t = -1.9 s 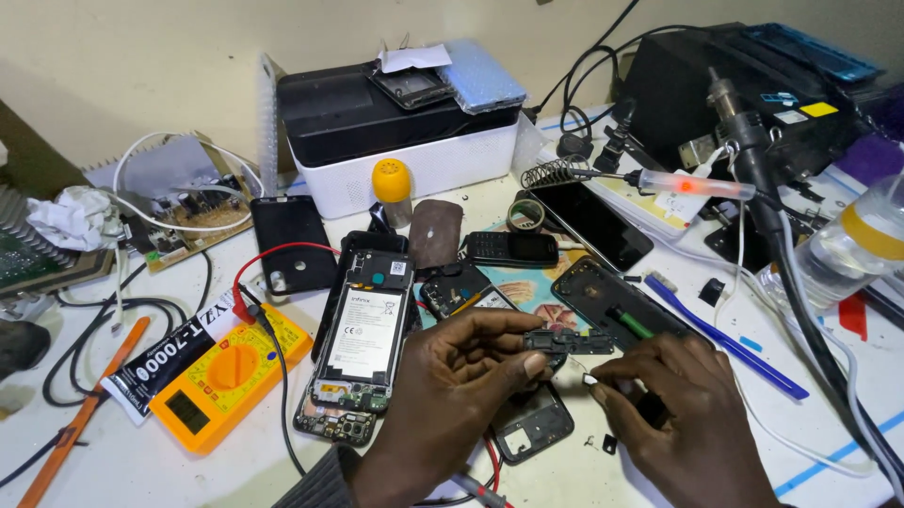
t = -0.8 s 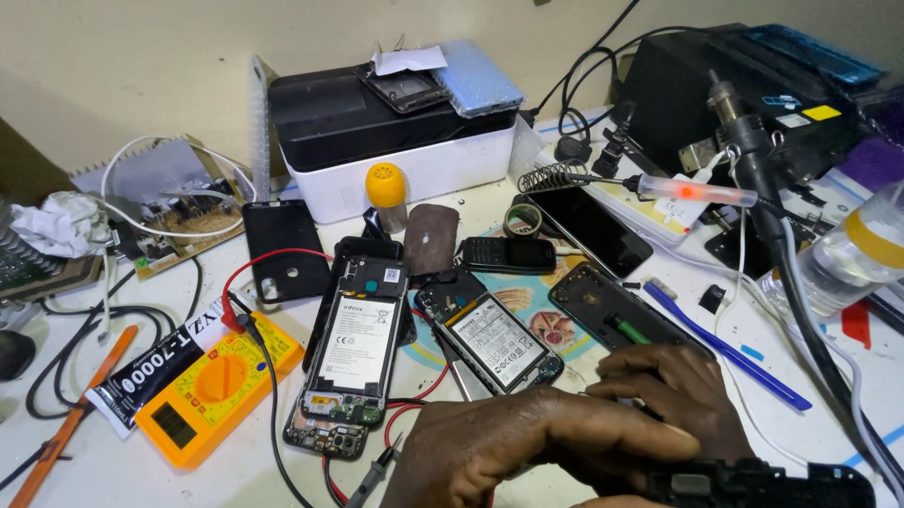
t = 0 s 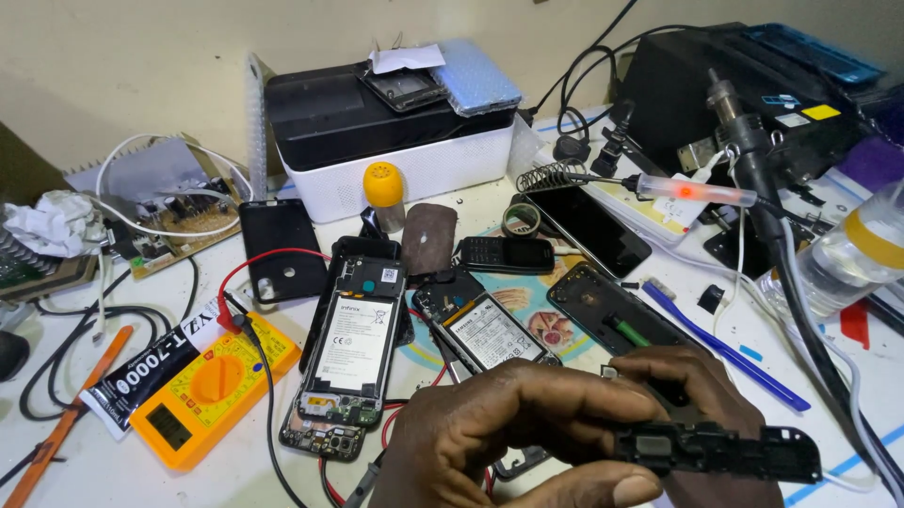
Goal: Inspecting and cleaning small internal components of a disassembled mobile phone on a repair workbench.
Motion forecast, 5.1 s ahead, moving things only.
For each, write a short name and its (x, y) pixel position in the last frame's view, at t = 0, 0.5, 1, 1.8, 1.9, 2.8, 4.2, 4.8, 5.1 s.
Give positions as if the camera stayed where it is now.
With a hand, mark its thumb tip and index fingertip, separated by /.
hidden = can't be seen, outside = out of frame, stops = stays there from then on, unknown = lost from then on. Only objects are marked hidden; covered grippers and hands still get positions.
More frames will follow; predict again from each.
black phone speaker housing: (718, 452) (755, 477) (735, 459) (533, 495) stops
tiny silver and black phone component: (609, 371) hidden hidden hidden hidden (603, 426) (629, 388) (650, 403) (657, 402)
left hand: (651, 484)/(641, 401) (706, 494)/(703, 439) (640, 452)/(675, 410) (477, 458)/(496, 450) (464, 420)/(491, 432) (585, 427)/(605, 411) (516, 347)/(527, 346) (388, 260)/(394, 237) (397, 268)/(404, 243)

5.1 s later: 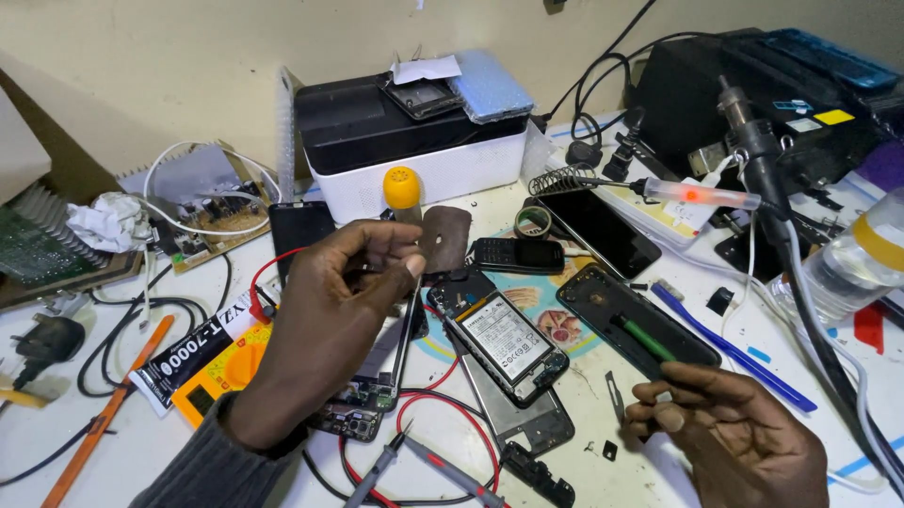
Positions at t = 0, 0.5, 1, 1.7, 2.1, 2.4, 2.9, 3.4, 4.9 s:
black phone speaker housing with gold contacts: (448, 275) (448, 275) (448, 275) (448, 275) (448, 275) (448, 275) (457, 271) hidden (509, 321)
tiny silver and black phone component: (664, 397) (702, 419) (695, 408) hidden hidden hidden (752, 391) hidden (519, 322)
left hand: (418, 262)/(424, 239) (381, 260)/(374, 241) (367, 273)/(362, 283) (422, 328)/(372, 240) (423, 308)/(374, 255) (455, 262)/(425, 234) (460, 277)/(448, 275) (479, 243)/(481, 231) (496, 333)/(499, 312)
right hand: (661, 409)/(664, 376) (698, 431)/(700, 397) (682, 419)/(689, 395) (690, 413)/(696, 393) (796, 412)/(789, 389) (762, 402)/(766, 376) (760, 383)/(742, 378) (736, 394)/(741, 374) (525, 333)/(520, 306)

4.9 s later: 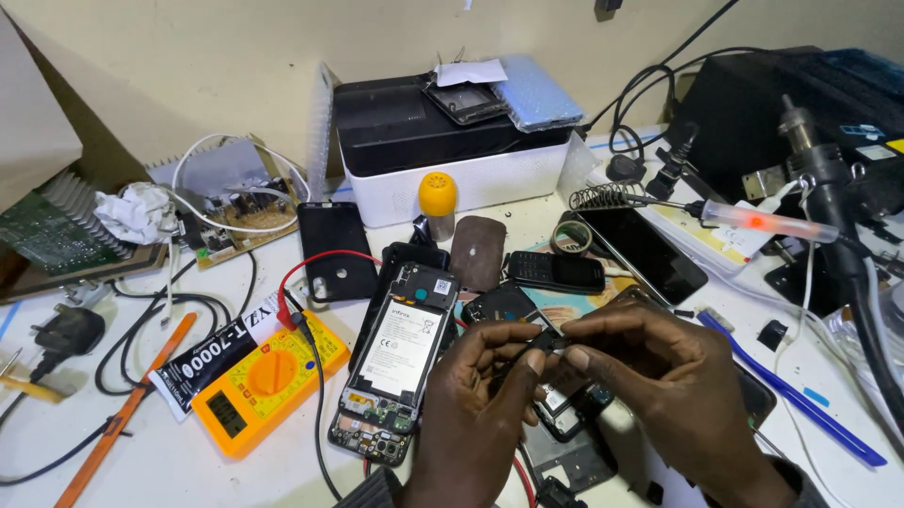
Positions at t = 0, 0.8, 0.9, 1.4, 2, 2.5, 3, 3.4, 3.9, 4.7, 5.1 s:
black phone speaker housing with gold contacts: (548, 343) (546, 347) (545, 345) (549, 343) (557, 348) (556, 348) (558, 348) (560, 351) stops
tiny silver and black phone component: (564, 347) (590, 339) (583, 341) (563, 343) (565, 341) (562, 341) (566, 339) (566, 339) (573, 343) hidden hidden
left hand: (537, 356)/(540, 334) (539, 359)/(551, 339) (539, 357)/(547, 339) (546, 364)/(545, 335) (567, 384)/(559, 336) (567, 384)/(555, 329) (566, 386)/(555, 314) (566, 386)/(560, 325) (575, 392)/(561, 329) (562, 383)/(561, 329) (561, 382)/(560, 328)
right hand: (571, 359)/(565, 330) (593, 359)/(589, 332) (585, 364)/(586, 333) (565, 365)/(567, 330) (566, 360)/(564, 327) (571, 357)/(567, 331) (579, 359)/(575, 331) (577, 360)/(574, 332) (581, 361)/(579, 334) (588, 361)/(585, 338) (593, 356)/(582, 331)

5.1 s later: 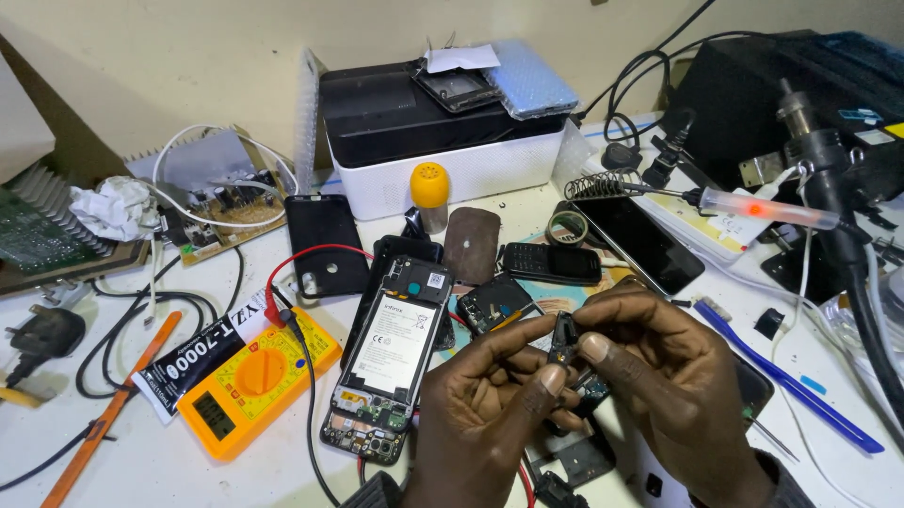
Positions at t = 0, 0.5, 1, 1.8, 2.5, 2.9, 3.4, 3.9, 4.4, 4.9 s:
black phone speaker housing with gold contacts: (564, 343) (567, 347) (567, 347) (565, 347) (557, 346) (561, 348) (591, 359) (620, 375) (625, 379) (616, 369)
tiny silver and black phone component: hidden (585, 328) (601, 315) (600, 324) (615, 327) (631, 302) (630, 315) (657, 320) (665, 322) (655, 317)
left hand: (560, 374)/(559, 318) (574, 383)/(564, 314) (579, 381)/(566, 303) (567, 369)/(561, 305) (567, 369)/(557, 321) (558, 357)/(538, 326) (592, 380)/(564, 350) (626, 413)/(587, 369) (628, 417)/(588, 373) (581, 374)/(587, 359)
right hand: (592, 347)/(580, 321) (597, 330)/(580, 321) (617, 320)/(597, 313) (619, 337)/(599, 303) (630, 338)/(612, 317) (645, 317)/(631, 288) (655, 356)/(650, 322) (695, 358)/(677, 327) (698, 364)/(688, 333) (680, 359)/(674, 322)

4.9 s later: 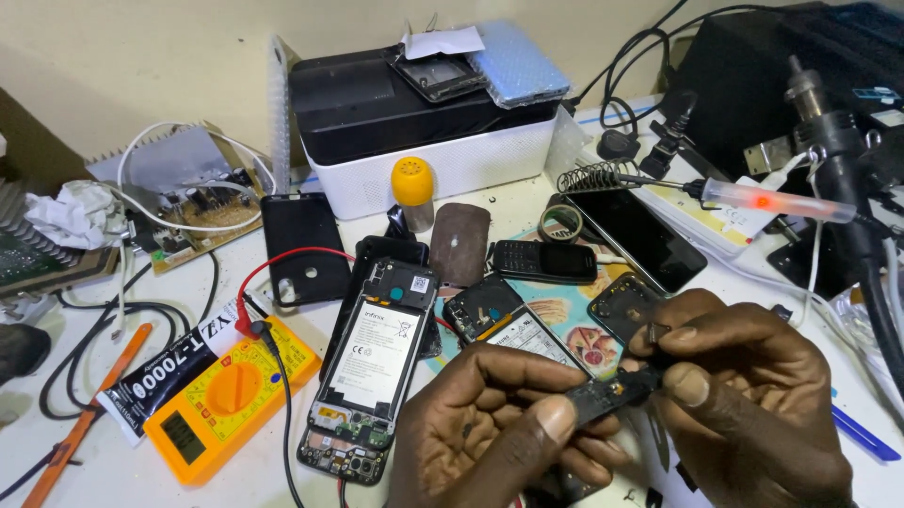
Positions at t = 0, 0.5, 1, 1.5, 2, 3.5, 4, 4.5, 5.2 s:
black phone speaker housing with gold contacts: (610, 395) (590, 390) (625, 412) (618, 419) (612, 410) (566, 379) (574, 379) (589, 398) (586, 396)
tiny silver and black phone component: (654, 336) (632, 322) (640, 322) (635, 332) hidden (674, 387) (629, 407) (593, 421) (590, 427)
left hand: (571, 403)/(580, 381) (545, 390)/(591, 373) (587, 426)/(610, 399) (585, 419)/(608, 403) (592, 441)/(620, 389) (543, 406)/(563, 358) (558, 405)/(567, 373) (573, 428)/(583, 390) (574, 431)/(577, 388)
right hand: (682, 385)/(675, 343) (638, 369)/(643, 334) (672, 368)/(664, 336) (667, 382)/(660, 345) (690, 338)/(722, 332) (675, 419)/(674, 372) (630, 435)/(640, 399) (600, 446)/(597, 412) (601, 453)/(596, 413)

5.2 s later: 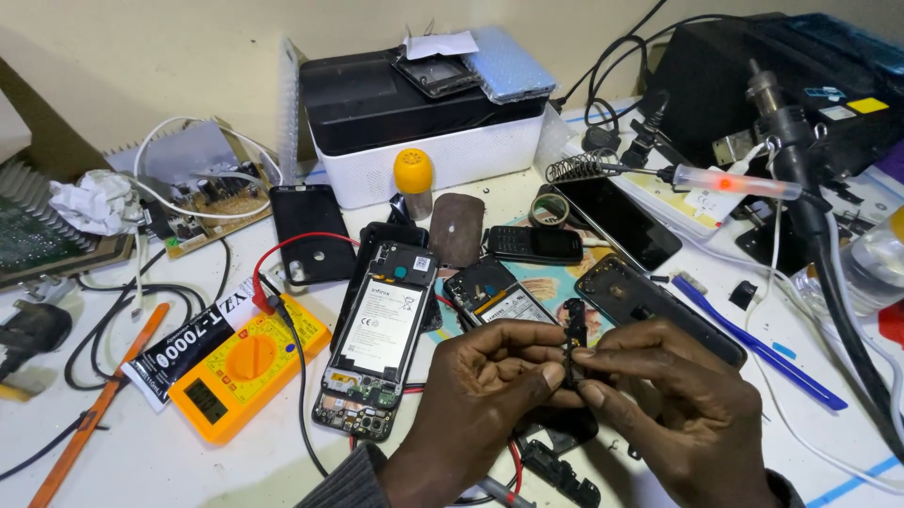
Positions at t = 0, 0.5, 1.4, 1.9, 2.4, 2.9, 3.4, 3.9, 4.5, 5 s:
black phone speaker housing with gold contacts: (573, 343) (579, 346) (588, 352) (590, 351) (603, 356) (599, 354) (590, 346) (594, 349) stops
tiny silver and black phone component: (578, 368) (581, 369) (586, 379) (589, 380) (593, 382) (591, 383) hidden hidden hidden hidden
left hand: (564, 371)/(566, 339) (568, 374)/(572, 340) (570, 384)/(577, 339) (575, 395)/(580, 346) (574, 391)/(579, 347) (575, 390)/(580, 346) (580, 396)/(572, 339) (580, 392)/(578, 348) (575, 386)/(582, 350) (575, 385)/(583, 356)
right hand: (587, 389)/(583, 355) (590, 388)/(590, 359) (597, 395)/(601, 376) (596, 394)/(602, 373) (599, 394)/(610, 385) (599, 395)/(606, 386) (596, 400)/(609, 382) (590, 399)/(605, 381) (596, 392)/(604, 377) (594, 388)/(595, 376)

